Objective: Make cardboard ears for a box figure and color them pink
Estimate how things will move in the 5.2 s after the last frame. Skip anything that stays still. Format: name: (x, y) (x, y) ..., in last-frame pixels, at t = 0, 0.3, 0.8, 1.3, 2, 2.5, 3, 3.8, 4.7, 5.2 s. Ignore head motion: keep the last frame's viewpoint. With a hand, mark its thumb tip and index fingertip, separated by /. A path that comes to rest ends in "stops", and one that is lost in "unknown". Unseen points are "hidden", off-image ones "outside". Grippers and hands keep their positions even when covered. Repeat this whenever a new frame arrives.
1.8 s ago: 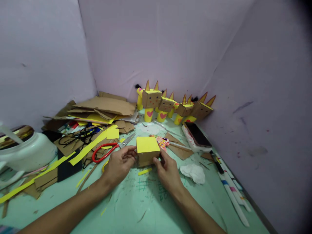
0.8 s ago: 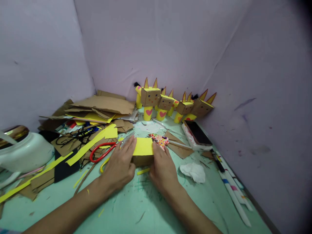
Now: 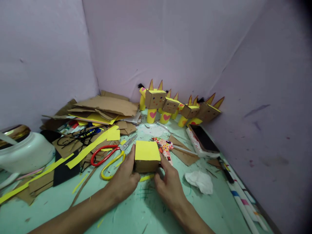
left hand: (135, 174)/(136, 144) (141, 168)/(136, 141) (146, 166)/(142, 141) (144, 163)/(143, 145) (146, 160)/(141, 143) (149, 164)/(141, 143) (147, 164)/(138, 143) (143, 167)/(141, 145) (146, 167)/(143, 144) (146, 166)/(142, 143)
right hand: (158, 175)/(151, 149) (158, 175)/(149, 151) (178, 151)/(171, 144) (179, 153)/(175, 146) (164, 158)/(163, 149) (159, 166)/(156, 157) (159, 166)/(156, 158) (161, 170)/(158, 160) (159, 163)/(157, 160) (159, 163)/(158, 161)

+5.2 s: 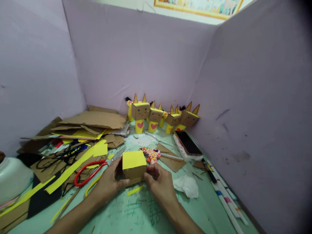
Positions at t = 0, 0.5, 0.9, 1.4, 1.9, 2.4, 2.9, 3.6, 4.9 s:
cardboard box with yellow top: (134, 166) (133, 163) (134, 165) (132, 171) (134, 172) (135, 170) (125, 164) (126, 165) (145, 162)
left hand: (132, 179)/(129, 156) (128, 167)/(129, 156) (133, 177)/(128, 154) (132, 182)/(125, 156) (131, 185)/(124, 157) (135, 183)/(129, 157) (117, 164)/(129, 162) (119, 167)/(133, 169) (129, 175)/(130, 160)
right hand: (146, 174)/(144, 172) (150, 167)/(146, 163) (144, 181)/(146, 171) (146, 189)/(147, 179) (148, 188)/(146, 179) (146, 185)/(146, 178) (151, 161)/(147, 163) (144, 168)/(142, 168) (148, 171)/(155, 150)

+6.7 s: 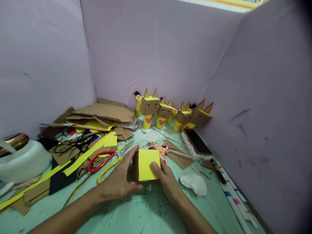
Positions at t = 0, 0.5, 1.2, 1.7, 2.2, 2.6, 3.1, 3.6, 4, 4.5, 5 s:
cardboard box with yellow top: (147, 165) (144, 159) (144, 160) (145, 160) (145, 161) (146, 158) stops
left hand: (143, 183)/(137, 146) (143, 172)/(143, 147) (136, 156)/(133, 136) (147, 158)/(147, 145) (137, 149)/(139, 140) (145, 172)/(140, 141) (145, 170)/(144, 145) (144, 168)/(137, 140) (144, 170)/(140, 144) (146, 170)/(142, 146) (144, 173)/(142, 144)
right hand: (152, 161)/(147, 156) (145, 171)/(153, 146) (164, 158)/(163, 139) (145, 156)/(144, 142) (154, 148)/(154, 139) (144, 172)/(152, 140) (144, 171)/(151, 140) (144, 174)/(152, 140) (144, 172)/(153, 140) (143, 171)/(152, 141) (144, 174)/(151, 142)

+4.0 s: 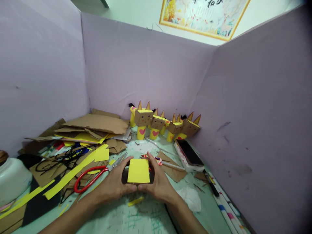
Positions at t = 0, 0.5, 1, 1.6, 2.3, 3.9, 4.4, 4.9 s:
cardboard box with yellow top: (138, 172) (139, 172) (139, 173) (143, 167) (132, 181) (141, 181) (139, 181) (134, 182)
left hand: (137, 187)/(133, 157) (139, 186)/(135, 159) (137, 190)/(135, 157) (132, 172)/(127, 155) (128, 158)/(131, 163) (131, 158)/(140, 167) unknown
right hand: (136, 190)/(147, 152) (136, 188)/(145, 154) (136, 191)/(145, 155) (133, 184)/(152, 153) (128, 196)/(140, 164) (148, 165)/(142, 165) (148, 162)/(140, 165) (143, 169)/(143, 160)

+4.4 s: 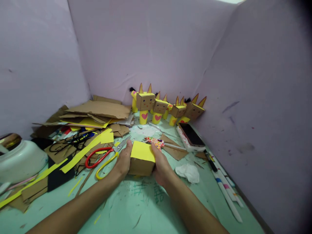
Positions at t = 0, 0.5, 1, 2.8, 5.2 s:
cardboard box with yellow top: (142, 159) (138, 160) (141, 160) (145, 128) (145, 128)
right hand: (150, 143)/(142, 145) (145, 148)/(146, 141) (145, 162)/(144, 163) (204, 159)/(200, 154) (156, 149)/(154, 150)

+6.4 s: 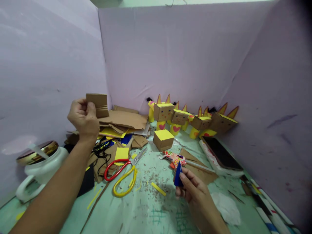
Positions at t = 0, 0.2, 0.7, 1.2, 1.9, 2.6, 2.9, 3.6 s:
blue triangular template: (178, 175) (177, 176) (178, 176) (176, 177) (176, 177) (201, 170) (184, 174) (163, 190)
small rectangular cardboard piece: (97, 105) (107, 112) (116, 120) (107, 129) (79, 157) (169, 228) (154, 200) (167, 181)
long cardboard strip: hidden hidden hidden hidden (69, 200) outside outside outside
left hand: (93, 103)/(92, 100) (102, 107)/(101, 105) (113, 117)/(115, 117) unknown
right hand: (179, 173)/(174, 170) (179, 174)/(174, 172) (178, 173)/(174, 172) (177, 175)/(173, 174) (176, 175)/(174, 176) (202, 167)/(200, 167) (186, 171)/(182, 168) (165, 188)/(164, 190)

